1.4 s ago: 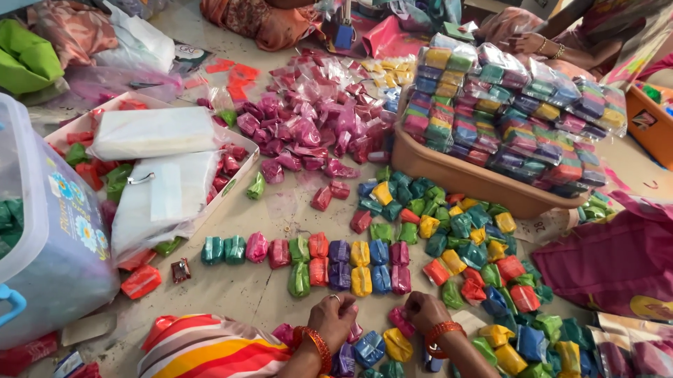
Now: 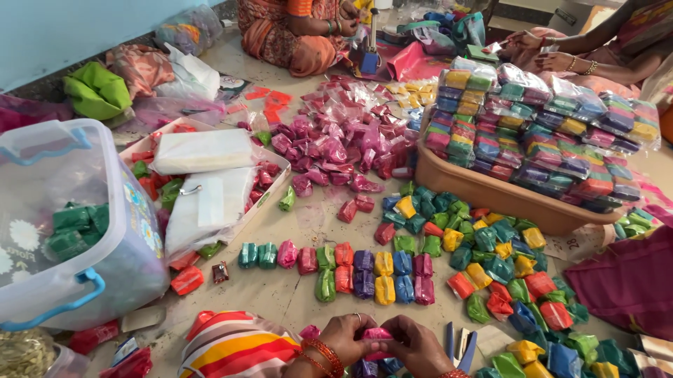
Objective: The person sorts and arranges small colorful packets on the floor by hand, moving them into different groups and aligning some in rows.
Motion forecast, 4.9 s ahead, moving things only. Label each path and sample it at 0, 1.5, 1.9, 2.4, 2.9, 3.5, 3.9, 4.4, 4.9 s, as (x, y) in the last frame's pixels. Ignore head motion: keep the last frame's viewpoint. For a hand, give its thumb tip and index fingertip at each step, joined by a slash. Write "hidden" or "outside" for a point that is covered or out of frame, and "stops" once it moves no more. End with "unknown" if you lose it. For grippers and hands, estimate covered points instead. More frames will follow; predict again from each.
pink packet: (376, 338) (277, 276) (277, 276) (277, 276) (277, 276) (286, 277) (286, 266) stops
dark red packet: (385, 233) (385, 233) (385, 233) (385, 233) (361, 235) (306, 278) (307, 271) stops
teal packet: (415, 224) (415, 224) (415, 224) (415, 224) (415, 224) (415, 224) (415, 224) (402, 244) (384, 270)
left hand: (374, 340)/(369, 326) (329, 335)/(328, 310) (334, 360)/(345, 328) unknown
right hand: (383, 343)/(385, 329) (387, 329)/(380, 320) (385, 333)/(370, 314) (393, 254)/(397, 259) (371, 234)/(373, 228) (309, 291)/(313, 288) (339, 263)/(337, 260) (414, 227)/(420, 214) (387, 291)/(389, 261)

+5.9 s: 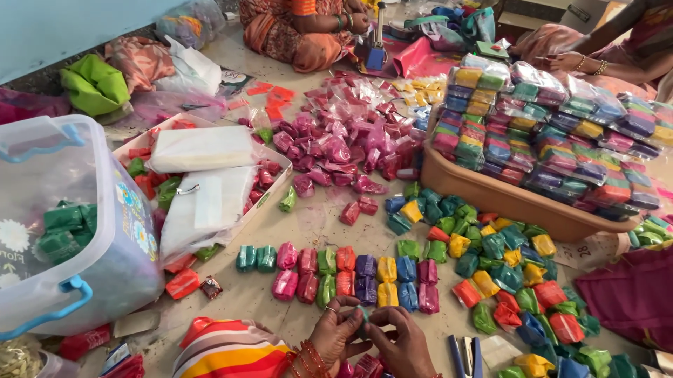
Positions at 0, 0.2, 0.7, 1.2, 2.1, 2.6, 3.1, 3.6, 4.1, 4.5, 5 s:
teal packet: (361, 318) (366, 322) (372, 320) (362, 329) (364, 332) (364, 337) (349, 320) (250, 278) stops
clear plastic bin with blue handles: (61, 226) (61, 226) (61, 226) (61, 226) (61, 226) (61, 226) (61, 226) (61, 226) (61, 226) (72, 228) (77, 227)
left hand: (359, 311)/(355, 304) (364, 322)/(356, 313) (365, 310)/(361, 311) (360, 325)/(354, 323) (360, 327)/(347, 328) (362, 331)/(346, 324) (346, 332)/(338, 311) (256, 258)/(247, 258) (81, 237)/(63, 236) (166, 289)/(140, 260) (172, 269)/(163, 259)
right hand: (368, 327)/(373, 317) (376, 323)/(379, 319) (381, 321)/(383, 319) (371, 329)/(376, 325) (373, 327)/(379, 328) (371, 333)/(382, 332) (371, 331)/(373, 329) (370, 336)/(372, 336) (382, 328)/(381, 329) (383, 328)/(383, 328) (371, 322)/(373, 323)

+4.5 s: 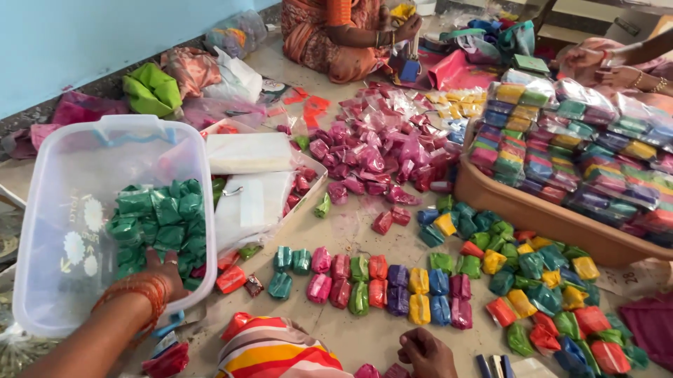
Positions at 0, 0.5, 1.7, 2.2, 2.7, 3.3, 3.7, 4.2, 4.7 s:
dark green packet: hidden hidden (166, 184) (340, 349) (356, 333) (377, 313) (379, 324) (381, 327) (293, 272)
clear plastic bin with blue handles: (118, 223) (122, 220) (131, 211) stops
left hand: (195, 285)/(173, 256) (202, 266)/(192, 256) (170, 194)/(159, 170) (297, 280)/(301, 278) (346, 331)/(339, 324) (372, 300)/(363, 305) (381, 307)/(376, 308) (380, 316)/(376, 313) (303, 281)/(293, 279)
right hand: (403, 339)/(404, 339) (392, 332)/(393, 334) (389, 330)/(389, 333) (392, 330)/(390, 331) (364, 351)/(367, 348) (383, 322)/(380, 309) (393, 317)/(383, 315) (392, 320)/(388, 316) (392, 318)/(387, 310)

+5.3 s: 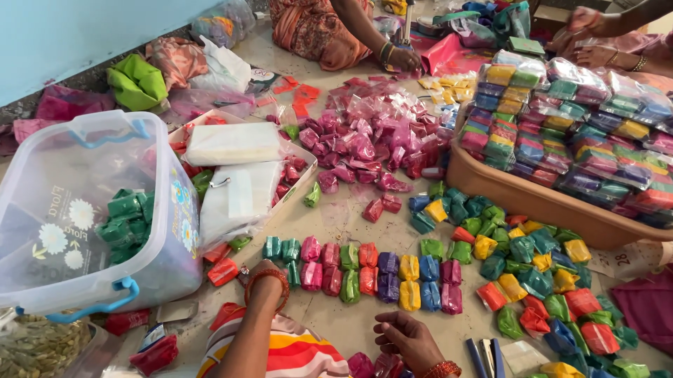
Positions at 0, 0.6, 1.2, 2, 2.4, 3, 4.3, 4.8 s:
orange-red packet: (491, 296) (491, 296) (491, 296) (487, 277) (394, 317) (382, 324) (380, 300) (376, 296)
left hand: (283, 278)/(278, 277) (267, 263)/(246, 258) (355, 324)/(338, 305) unknown
right hand: (387, 325)/(379, 320) (403, 333)/(398, 327) (467, 307)/(462, 303) (473, 284)/(495, 269) (392, 332)/(403, 295) (391, 327)/(392, 323) (386, 313)/(379, 294) (511, 313)/(520, 309)

